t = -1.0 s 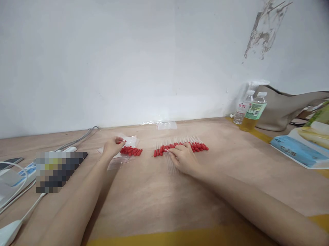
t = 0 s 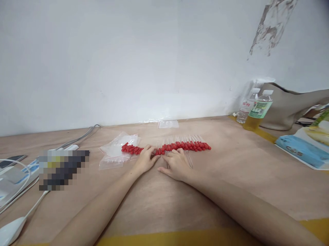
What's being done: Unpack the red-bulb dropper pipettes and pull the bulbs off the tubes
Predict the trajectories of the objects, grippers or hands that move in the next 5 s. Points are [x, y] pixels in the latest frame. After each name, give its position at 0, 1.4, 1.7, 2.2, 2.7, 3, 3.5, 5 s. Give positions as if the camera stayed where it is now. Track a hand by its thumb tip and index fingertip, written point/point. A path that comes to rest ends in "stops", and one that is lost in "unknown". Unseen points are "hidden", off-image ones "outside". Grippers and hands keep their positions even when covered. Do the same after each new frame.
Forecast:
red rubber bulb: [154, 152] [167, 170] [166, 170] [145, 153] [127, 138] [123, 137] [122, 136] hidden
clear pipette tube: hidden [173, 170] [173, 170] [173, 174] [193, 146] [198, 148] [195, 158] hidden
red rubber bulb: [160, 152] [160, 152] [160, 152] [160, 152] [160, 152] [160, 152] [160, 152] [164, 162]
left hand: [159, 155]/[160, 151] [168, 172]/[169, 167] [167, 171]/[165, 171] [166, 174]/[163, 179] [126, 142]/[131, 142] [124, 140]/[126, 138] [128, 136]/[125, 137] [159, 167]/[162, 163]
right hand: [159, 169]/[165, 162] [175, 170]/[175, 170] [174, 171]/[177, 175] [178, 173]/[175, 172] [198, 150]/[195, 154] [203, 152]/[202, 154] [196, 157]/[195, 156] [185, 162]/[184, 148]

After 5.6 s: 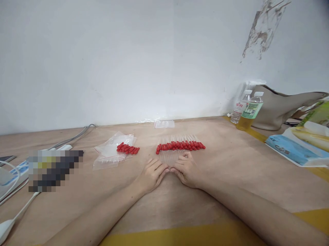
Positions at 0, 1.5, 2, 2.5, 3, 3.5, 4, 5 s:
red rubber bulb: [168, 168] [109, 140] [125, 144] [123, 146] [123, 146] hidden hidden hidden
clear pipette tube: [173, 169] [187, 158] [187, 159] hidden hidden hidden hidden hidden
red rubber bulb: [158, 151] [158, 151] [158, 151] [158, 151] [158, 151] [157, 150] [156, 153] [165, 169]
clear pipette tube: hidden hidden hidden hidden hidden hidden [165, 146] [171, 170]
left hand: [167, 171]/[168, 169] [113, 140]/[113, 139] [131, 144]/[128, 144] [129, 146]/[130, 146] [129, 144]/[130, 144] [161, 150]/[155, 151] [154, 156]/[154, 155] [165, 170]/[165, 171]
right hand: [173, 169]/[176, 172] [192, 157]/[186, 154] [189, 157]/[186, 154] [189, 156]/[186, 155] [190, 156]/[187, 155] [191, 151]/[189, 153] [189, 151]/[188, 144] [172, 170]/[173, 171]

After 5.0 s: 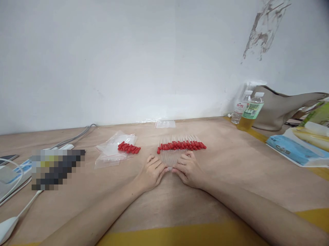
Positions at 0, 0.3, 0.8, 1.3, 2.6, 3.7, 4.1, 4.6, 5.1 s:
red rubber bulb: [167, 168] [157, 161] [144, 151] [134, 143] hidden hidden hidden hidden hidden
clear pipette tube: [173, 169] [172, 171] [185, 152] [194, 151] hidden hidden hidden hidden hidden
red rubber bulb: [159, 151] [159, 151] [159, 151] [159, 151] [157, 149] [166, 166] [152, 159] [136, 152] [121, 145]
clear pipette tube: hidden hidden hidden hidden hidden [173, 167] [172, 172] [184, 158] [163, 159]
left hand: [167, 169]/[166, 170] [166, 170]/[164, 175] [153, 160]/[156, 161] [135, 146]/[135, 142] [160, 150]/[157, 152] [166, 168]/[167, 166] [166, 171]/[164, 175] [155, 167]/[154, 174] [127, 146]/[126, 141]
right hand: [173, 169]/[175, 170] [175, 171]/[176, 170] [189, 155]/[188, 156] [200, 155]/[199, 159] [193, 152]/[193, 157] [174, 168]/[173, 170] [175, 172]/[176, 171] [187, 160]/[181, 157] [164, 155]/[163, 156]

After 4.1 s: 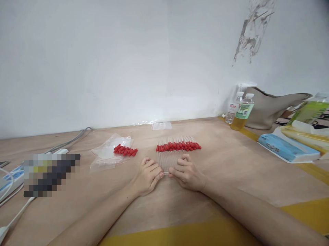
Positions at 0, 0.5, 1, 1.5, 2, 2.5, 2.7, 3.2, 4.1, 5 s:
red rubber bulb: [147, 162] [131, 155] [117, 148] [117, 148] [120, 149] hidden hidden hidden hidden hidden
clear pipette tube: [169, 174] [180, 159] [159, 161] [158, 162] [156, 163] [155, 164] [155, 164] hidden hidden hidden
red rubber bulb: [157, 149] [157, 149] [157, 149] [157, 149] [157, 149] [158, 148] [159, 149] [151, 159] [161, 176] [121, 144]
clear pipette tube: hidden hidden hidden hidden hidden hidden hidden [157, 148] [167, 176] [168, 155]
left hand: [161, 173]/[160, 177] [151, 169]/[150, 176] [122, 150]/[122, 144] [120, 148]/[121, 143] [123, 151]/[125, 145] [157, 149]/[154, 152] [157, 146]/[154, 152] [148, 164]/[148, 166] [162, 178]/[156, 180] [125, 145]/[124, 141]
right hand: [171, 174]/[171, 173] [182, 161]/[176, 158] [160, 157]/[159, 158] [145, 175]/[153, 168] [145, 174]/[153, 165] [190, 150]/[189, 153] [191, 151]/[190, 154] [180, 161]/[180, 145] [170, 176]/[171, 180] [170, 155]/[167, 155]

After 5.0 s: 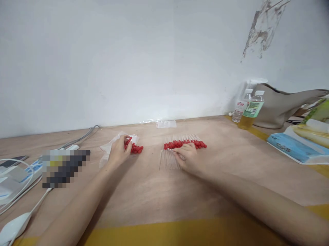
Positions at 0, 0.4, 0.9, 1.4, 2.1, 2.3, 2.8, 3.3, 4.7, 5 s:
clear pipette tube: [173, 152] [158, 160] [158, 161] [159, 162] [159, 162] [159, 162] hidden hidden hidden hidden
red rubber bulb: [166, 147] [166, 147] [166, 147] [166, 147] [166, 147] [166, 147] [166, 144] [160, 163] hidden [133, 141]
clear pipette tube: hidden hidden hidden hidden hidden hidden hidden [174, 161] [186, 145] [196, 144]
left hand: [131, 142]/[131, 138] [136, 144]/[137, 142] [134, 148]/[139, 143] [135, 149]/[140, 143] [138, 151]/[140, 143] [144, 146]/[146, 143] [169, 145]/[164, 147] [156, 165]/[158, 163] [135, 151]/[139, 151] [134, 142]/[135, 140]
right hand: [176, 152]/[172, 152] [157, 162]/[157, 163] [152, 175]/[158, 167] [165, 163]/[168, 157] [177, 164]/[178, 160] [180, 161]/[181, 158] [186, 156]/[186, 156] [179, 164]/[176, 150] [191, 148]/[186, 146] [200, 146]/[195, 146]

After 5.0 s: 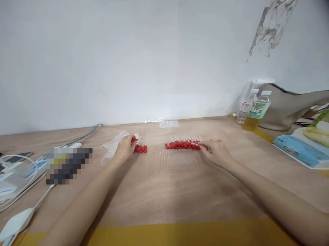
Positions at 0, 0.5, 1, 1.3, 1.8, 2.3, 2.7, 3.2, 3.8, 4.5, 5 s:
red rubber bulb: [134, 140] [137, 146] hidden hidden hidden hidden hidden hidden hidden hidden hidden
clear pipette tube: [198, 145] [200, 153] [199, 158] hidden hidden hidden hidden hidden hidden hidden hidden
red rubber bulb: [167, 146] [167, 146] [167, 146] [167, 146] [168, 146] [158, 155] [158, 168] hidden hidden [133, 140] hidden
clear pipette tube: hidden hidden hidden hidden hidden [171, 150] [166, 169] [167, 176] [166, 172] [157, 157] hidden
left hand: [135, 141]/[137, 139] [137, 146]/[141, 147] [158, 178]/[160, 163] [162, 167]/[161, 159] [168, 143]/[164, 145] [161, 156]/[161, 155] [159, 170]/[161, 168] [160, 175]/[159, 181] [153, 169]/[150, 178] [136, 141]/[135, 138] [139, 146]/[137, 147]
right hand: [202, 147]/[197, 147] [205, 153]/[200, 152] [202, 156]/[196, 153] [197, 159]/[194, 155] [195, 158]/[193, 153] [195, 157]/[195, 144] [165, 169]/[165, 168] [172, 175]/[168, 175] [177, 169]/[166, 170] [158, 157]/[155, 155] [148, 167]/[153, 163]

